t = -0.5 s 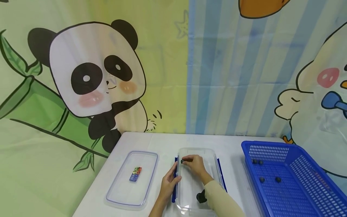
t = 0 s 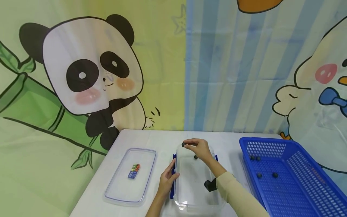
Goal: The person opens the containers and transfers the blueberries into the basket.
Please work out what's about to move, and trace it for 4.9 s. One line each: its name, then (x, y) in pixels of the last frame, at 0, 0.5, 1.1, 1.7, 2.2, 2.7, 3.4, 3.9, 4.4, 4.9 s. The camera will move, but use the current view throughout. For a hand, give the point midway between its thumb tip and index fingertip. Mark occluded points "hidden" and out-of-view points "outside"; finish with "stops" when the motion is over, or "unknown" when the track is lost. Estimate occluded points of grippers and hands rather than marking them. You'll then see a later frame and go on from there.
dark blueberry: (183, 145) (236, 146) (273, 173) (266, 194) hidden hidden hidden hidden hidden hidden
right hand: (183, 145) (237, 147) (274, 172) (274, 169) (218, 139) unknown

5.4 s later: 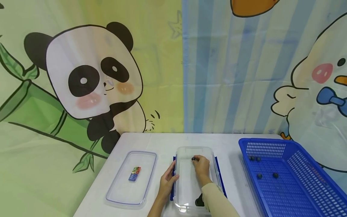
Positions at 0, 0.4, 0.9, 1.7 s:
dark blueberry: (194, 159) (192, 158) (193, 146) (259, 151)
right hand: (192, 159) (191, 158) (192, 146) (257, 150)

